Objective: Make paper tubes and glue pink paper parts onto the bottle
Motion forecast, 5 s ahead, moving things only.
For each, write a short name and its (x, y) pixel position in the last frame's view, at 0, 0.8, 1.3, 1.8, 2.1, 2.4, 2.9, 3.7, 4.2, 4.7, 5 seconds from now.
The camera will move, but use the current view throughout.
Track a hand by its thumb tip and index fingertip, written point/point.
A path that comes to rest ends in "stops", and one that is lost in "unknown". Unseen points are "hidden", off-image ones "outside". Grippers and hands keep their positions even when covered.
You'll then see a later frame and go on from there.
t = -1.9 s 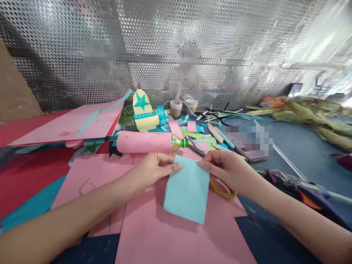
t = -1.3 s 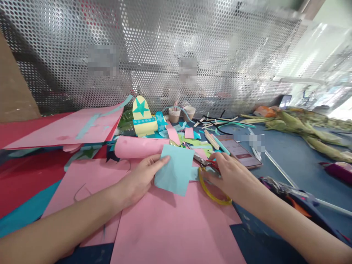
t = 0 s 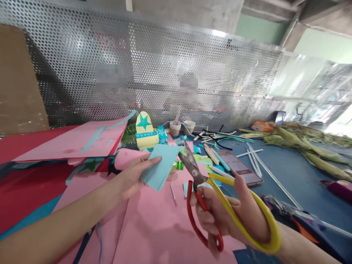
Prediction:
scissors with red and yellow handles: (212, 198) (220, 198) (223, 199) (223, 199) (221, 204) (215, 207) (214, 210) (212, 211) stops
light blue paper sheet: (159, 166) (153, 159) (154, 166) (152, 168) (153, 176) (152, 184) (155, 184) (154, 183) (154, 183) (153, 186) (152, 186)
left hand: (165, 159)/(164, 157) (159, 153)/(158, 149) (158, 157)/(159, 153) (158, 160)/(159, 159) (160, 171)/(162, 171) (163, 175)/(162, 178) (164, 180)/(162, 182) (163, 177)/(162, 178) (164, 177)/(163, 179) (163, 179)/(160, 182) (164, 179)/(162, 180)
right hand: (233, 172)/(201, 210) (246, 169)/(207, 211) (246, 170)/(213, 219) (247, 171)/(214, 222) (246, 180)/(208, 233) (233, 186)/(209, 243) (234, 187)/(205, 247) (231, 194)/(203, 241) (225, 194)/(199, 237) (228, 195)/(200, 238) (220, 199)/(201, 241)

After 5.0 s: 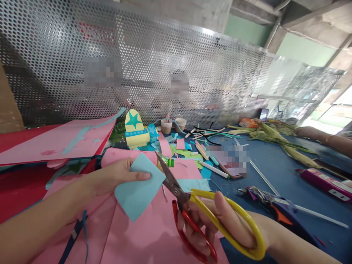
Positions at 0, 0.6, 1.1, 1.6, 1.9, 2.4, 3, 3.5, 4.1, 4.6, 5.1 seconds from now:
right hand: (204, 193)/(188, 235) (204, 194)/(193, 241) (220, 186)/(190, 235) (215, 182)/(187, 236) (214, 180)/(187, 230) (210, 177)/(185, 222) (207, 185)/(185, 228) (208, 186)/(182, 230) (217, 190)/(185, 236) (208, 190)/(186, 239) (214, 192)/(186, 239)

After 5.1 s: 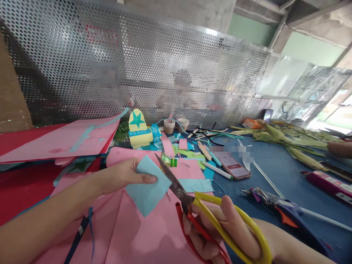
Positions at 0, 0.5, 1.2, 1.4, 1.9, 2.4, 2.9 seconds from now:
right hand: (218, 191)/(190, 237) (216, 192)/(194, 243) (211, 193)/(202, 247) (213, 193)/(199, 246) (212, 194)/(192, 242) (208, 195)/(193, 240) (214, 191)/(194, 246)

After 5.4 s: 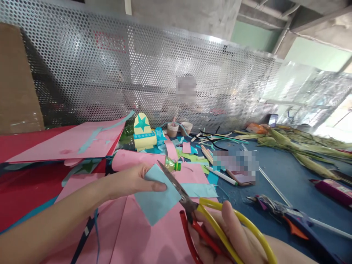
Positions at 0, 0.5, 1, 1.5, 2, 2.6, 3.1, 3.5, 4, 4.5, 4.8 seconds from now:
scissors with red and yellow handles: (201, 218) (203, 217) (203, 218) (203, 219) (203, 219) (204, 218) (199, 173) (202, 176) stops
light blue paper sheet: (157, 194) (157, 194) (157, 197) (157, 198) (157, 199) (157, 209) (158, 196) (169, 202) (193, 182) (178, 228) (175, 217)
left hand: (168, 190)/(166, 195) (168, 189)/(165, 197) (169, 192)/(167, 199) (169, 193)/(164, 202) (169, 195)/(164, 203) (170, 199)/(168, 205) (173, 187)/(175, 184) (185, 189)/(182, 187) (163, 173)/(164, 161) (185, 206)/(177, 201) (172, 252)/(174, 253)
right hand: (224, 203)/(199, 239) (225, 201)/(209, 255) (220, 198)/(212, 247) (223, 196)/(212, 257) (207, 221)/(204, 248) (211, 195)/(199, 240) (201, 178)/(200, 171) (188, 195)/(193, 192) (207, 183)/(204, 180) (191, 249)/(184, 235) (190, 240)/(188, 242)

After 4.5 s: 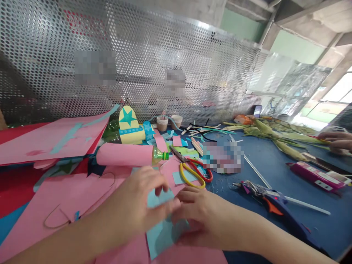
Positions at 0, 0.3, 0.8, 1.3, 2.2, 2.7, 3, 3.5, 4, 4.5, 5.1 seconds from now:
light blue paper sheet: (165, 224) (163, 213) stops
left hand: (172, 201)/(164, 196) (161, 247)/(162, 248) (164, 244)/(170, 254) (162, 239)/(168, 254) (154, 239)/(164, 245) (158, 235)/(163, 249) (160, 235)/(162, 248) (155, 242)/(168, 247) (156, 240)/(167, 248) (155, 240)/(166, 249) (156, 237)/(167, 247)
right hand: (179, 242)/(172, 229) (178, 233)/(176, 236) (179, 232)/(181, 232) (179, 238)/(176, 243) (179, 240)/(177, 245) (177, 233)/(176, 239) (178, 235)/(178, 238) (178, 234)/(177, 238) (178, 234)/(176, 239) (178, 234)/(177, 240) (179, 231)/(178, 237)

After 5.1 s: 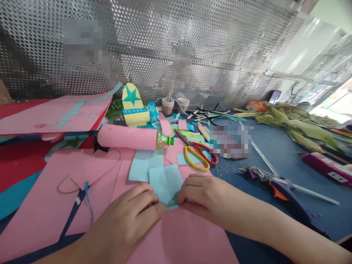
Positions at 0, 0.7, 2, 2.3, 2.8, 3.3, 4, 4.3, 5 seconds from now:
left hand: (157, 207)/(168, 217) (161, 205)/(164, 215) (154, 205)/(166, 213) (150, 204)/(164, 211) (144, 203)/(164, 208) (150, 205)/(164, 210) (152, 202)/(164, 211) (154, 198)/(163, 210) (157, 201)/(157, 209)
right hand: (180, 205)/(179, 210) (182, 205)/(180, 208) (180, 201)/(178, 206) (180, 199)/(178, 204) (179, 198)/(175, 203) (177, 198)/(175, 203) (180, 199)/(177, 206) (181, 202)/(178, 206) (182, 201)/(182, 207)

